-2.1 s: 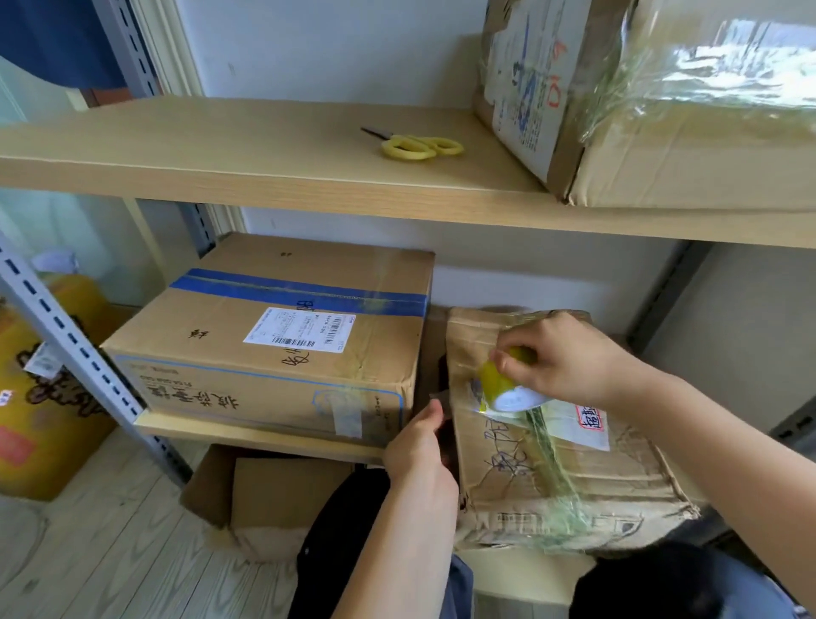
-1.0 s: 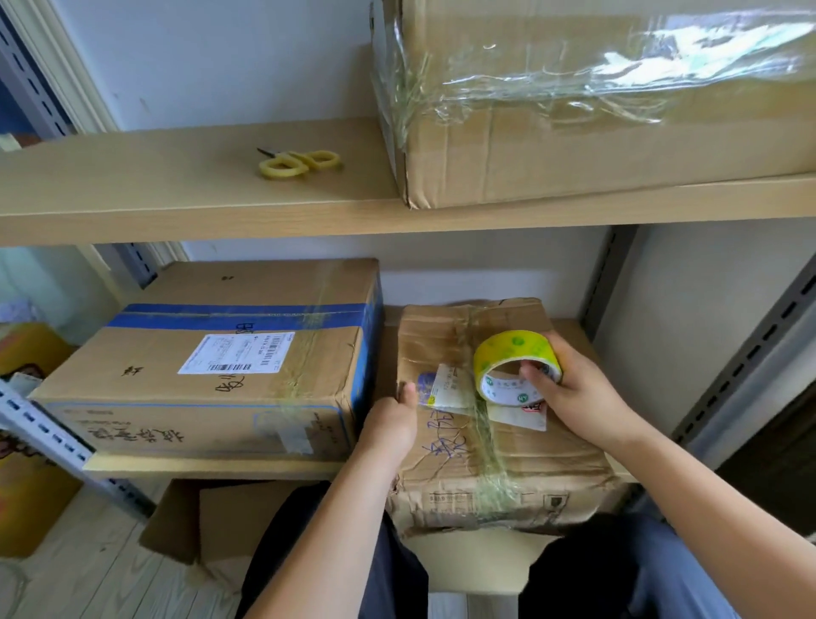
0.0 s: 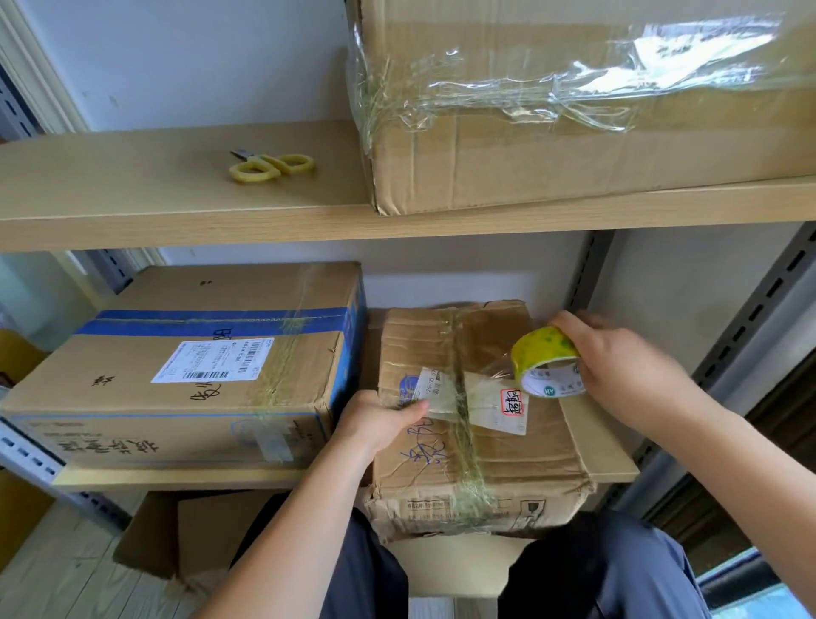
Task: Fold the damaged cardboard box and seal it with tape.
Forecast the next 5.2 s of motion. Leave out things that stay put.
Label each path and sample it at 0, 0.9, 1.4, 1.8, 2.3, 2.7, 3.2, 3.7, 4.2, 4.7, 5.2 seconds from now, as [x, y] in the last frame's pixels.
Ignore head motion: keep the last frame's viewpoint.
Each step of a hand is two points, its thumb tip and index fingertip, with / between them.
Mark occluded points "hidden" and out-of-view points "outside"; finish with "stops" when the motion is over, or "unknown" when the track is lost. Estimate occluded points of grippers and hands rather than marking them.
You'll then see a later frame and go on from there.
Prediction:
yellow-green roll of packing tape: [549, 362] [604, 403] [550, 423] [556, 417] [566, 293] [533, 380] [505, 401] [590, 345] [579, 380] [590, 464] [569, 439]
small worn cardboard box with red-stamped label: [472, 419] [459, 400] [445, 395] [435, 393] [507, 411] [424, 399] [422, 408] [499, 415] [499, 434] [476, 432] [446, 408]
left hand: [430, 401]/[413, 408] [454, 393]/[433, 359] [511, 379]/[486, 364] [509, 376]/[514, 386] [458, 320]/[451, 352] [348, 345]/[351, 369] [470, 319]/[420, 335] [446, 314]/[452, 335] [470, 354]/[463, 322] [434, 357]/[427, 323] [562, 413]/[523, 386]
right hand: [581, 359]/[547, 321] [637, 411]/[616, 363] [557, 430]/[562, 399] [558, 428]/[567, 391] [598, 285]/[592, 274] [562, 391]/[544, 359] [527, 412]/[528, 359] [619, 361]/[627, 316] [608, 386]/[606, 361] [616, 476]/[623, 431] [568, 463]/[573, 414]

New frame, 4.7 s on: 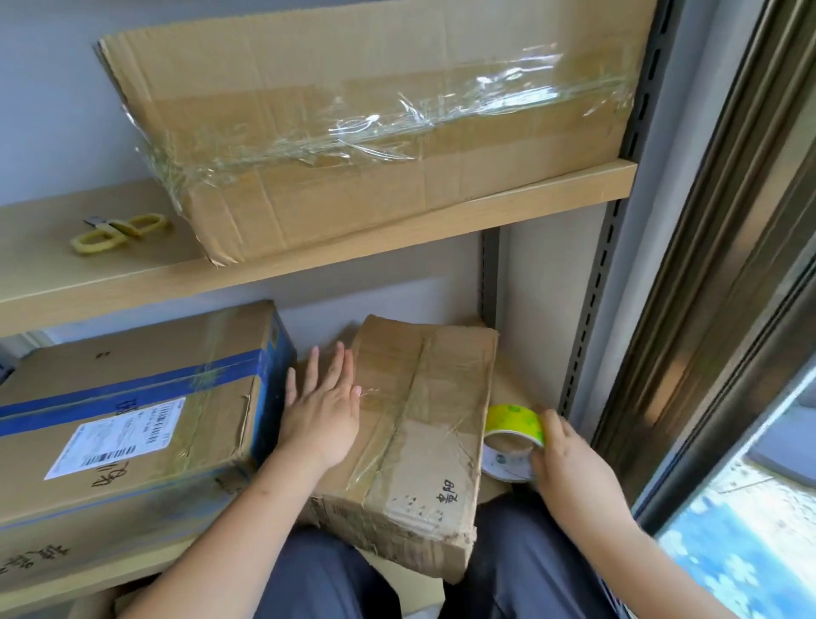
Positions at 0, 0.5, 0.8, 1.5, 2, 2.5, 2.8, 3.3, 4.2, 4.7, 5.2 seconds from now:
yellow-green roll of packing tape: [513, 443] [491, 425] [491, 424] [489, 395] [448, 319] [436, 291] [490, 322] [386, 324] [410, 347] [447, 361] [430, 361]
small worn cardboard box with red-stamped label: [408, 440] [373, 426] [371, 423] [364, 422] [373, 392] [415, 414] [406, 406] [382, 406] [452, 447] [415, 428] [414, 430]
left hand: [353, 378]/[344, 346] [476, 403]/[442, 387] [446, 421]/[437, 386] [446, 401]/[427, 396] [391, 352]/[394, 355] [352, 359]/[359, 386] [328, 361]/[330, 375] [327, 293]/[330, 325] [369, 377]/[367, 392] [340, 365]/[333, 399] [391, 402]/[389, 370]
right hand: [535, 448]/[534, 405] [493, 448]/[490, 401] [504, 442]/[501, 421] [509, 395]/[506, 382] [472, 321]/[474, 301] [457, 269]/[440, 264] [507, 307]/[464, 273] [393, 333]/[393, 293] [402, 329]/[394, 316] [440, 345]/[409, 322] [452, 359]/[420, 326]

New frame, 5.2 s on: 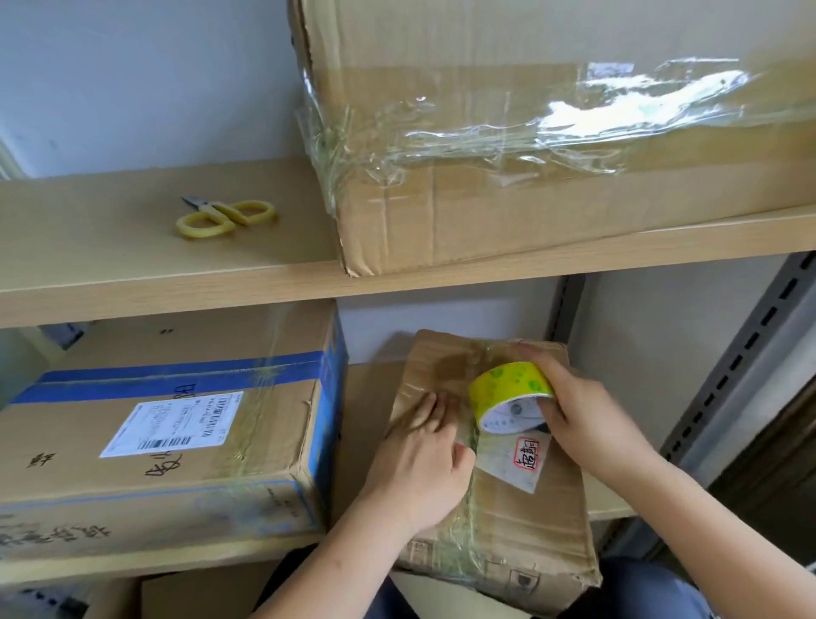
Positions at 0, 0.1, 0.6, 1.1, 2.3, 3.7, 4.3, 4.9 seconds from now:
yellow-green roll of packing tape: [511, 397] [546, 384] [592, 422] [569, 467] hidden [528, 515] [537, 530] [458, 604]
small worn cardboard box with red-stamped label: [485, 472] [484, 471] [476, 474] [449, 472] [418, 459] [501, 385] stops
yellow-handled scissors: [223, 217] [223, 217] [223, 217] [223, 217] [429, 443] [537, 390] [534, 466] [428, 476]
left hand: [465, 437]/[457, 396] [461, 438]/[453, 394] [470, 453]/[465, 403] [465, 450]/[446, 399] [520, 578]/[479, 535] [515, 464]/[516, 463] [527, 473]/[525, 484] [455, 542]/[456, 553]
right hand: [536, 398]/[506, 356] [583, 385]/[546, 325] [634, 452]/[616, 389] [599, 491]/[605, 433] [441, 480]/[472, 463] [540, 415]/[547, 407] [529, 476]/[558, 491] [453, 482]/[460, 466]

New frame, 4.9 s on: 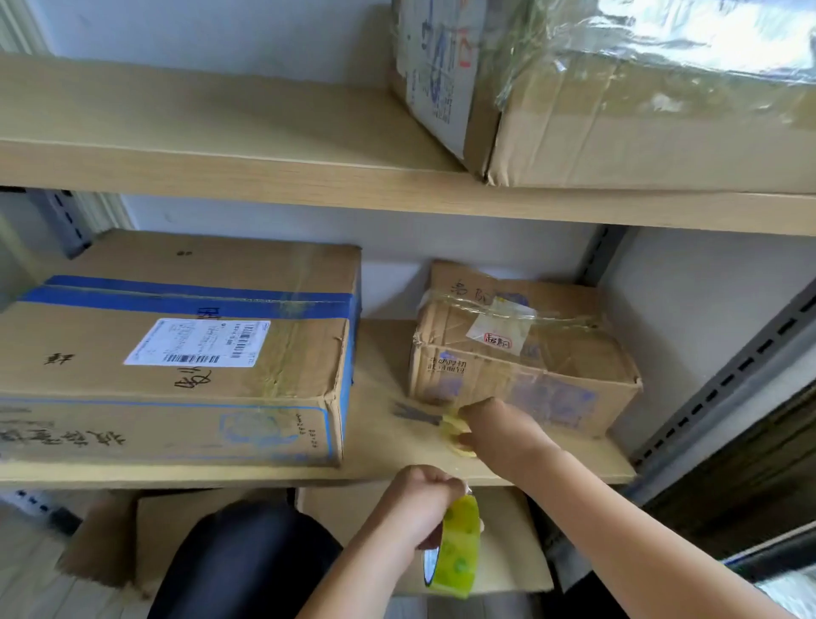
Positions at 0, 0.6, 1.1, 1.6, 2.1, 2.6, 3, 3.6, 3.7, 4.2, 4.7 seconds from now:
yellow-green roll of packing tape: [453, 545] [431, 494] [359, 435] [252, 280] [194, 270] [215, 276] stops
small worn cardboard box with red-stamped label: [520, 351] [520, 351] [520, 351] [520, 351] [520, 351] [520, 351] [528, 345] [524, 360] [523, 361] [509, 360] [494, 333]
yellow-handled scissors: [444, 425] [465, 425] stops
left hand: [467, 486]/[467, 495] [436, 444]/[441, 446] [363, 386]/[372, 378] [194, 162]/[221, 221] [264, 416]/[269, 403] [454, 342]/[462, 324] [450, 309]/[427, 333] [447, 326]/[441, 349] [445, 328]/[440, 346] [439, 333]/[443, 344] [411, 345]/[415, 348]
right hand: [463, 434]/[469, 422] [535, 399]/[521, 362] [350, 353]/[343, 362] [211, 140]/[218, 117] [213, 135]/[158, 88] [525, 387]/[511, 360] [531, 396]/[518, 393] [507, 362]/[524, 338] [508, 362]/[524, 339] [612, 358]/[617, 364] [586, 369]/[595, 361]

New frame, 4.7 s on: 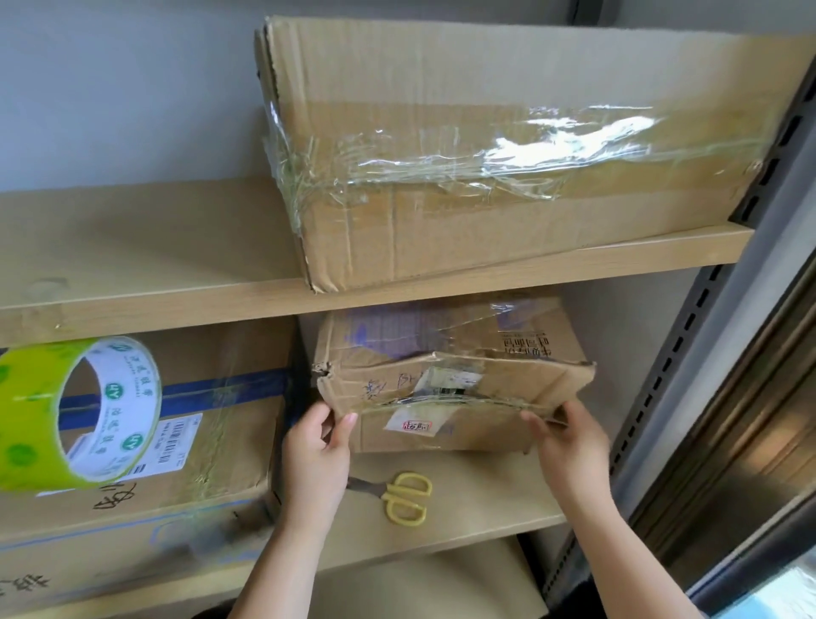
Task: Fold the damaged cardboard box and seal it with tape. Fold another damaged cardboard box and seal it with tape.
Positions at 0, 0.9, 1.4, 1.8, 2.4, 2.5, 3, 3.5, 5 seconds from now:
yellow-green roll of packing tape: [77, 413] [77, 413] [77, 413] [77, 413] [59, 426] [15, 426] outside outside outside
yellow-handled scissors: [393, 494] [393, 494] [379, 518] [362, 526] [383, 519] stops
left hand: [349, 414]/[353, 417] [333, 383]/[324, 386] [327, 507]/[349, 490] [155, 584]/[178, 548] outside outside outside outside/[174, 582] outside
right hand: [524, 408]/[531, 399] [533, 380]/[538, 391] [390, 517]/[387, 492] [366, 521]/[363, 488] outside/[26, 369] outside outside outside outside

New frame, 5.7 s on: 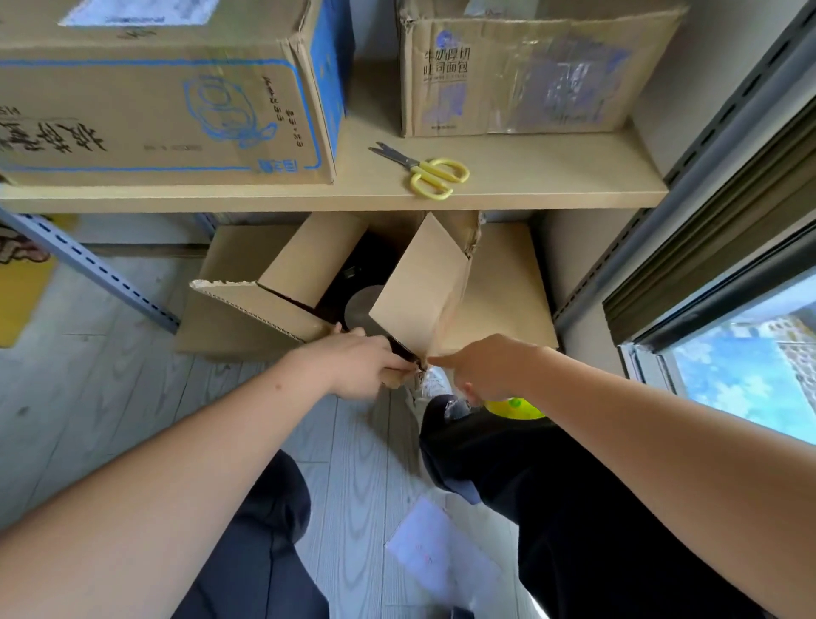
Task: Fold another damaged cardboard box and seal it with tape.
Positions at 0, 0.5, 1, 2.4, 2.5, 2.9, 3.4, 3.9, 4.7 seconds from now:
yellow-green roll of packing tape: [514, 405] [516, 417] [446, 421] [417, 380] [419, 383] [426, 379] [429, 389] [417, 383] [409, 379]
plain cardboard box with torn flaps and handwriting: [357, 294] [370, 286] [380, 266] [406, 271] [406, 271] [404, 270] [401, 269] [398, 269] [380, 272]
left hand: [364, 371]/[420, 363] [406, 328]/[415, 327] [444, 345]/[418, 319] [450, 340]/[467, 315] [442, 352]/[456, 325] [439, 347]/[440, 331] [440, 349]/[442, 333] [443, 348]/[443, 333] [442, 351]/[465, 288]
right hand: [472, 381]/[446, 380] [472, 385]/[456, 381] [435, 381]/[427, 386] [448, 353]/[444, 350] [445, 352]/[442, 353] [444, 343]/[436, 349] [437, 335]/[432, 361] [445, 331]/[415, 370] [442, 370]/[433, 372]

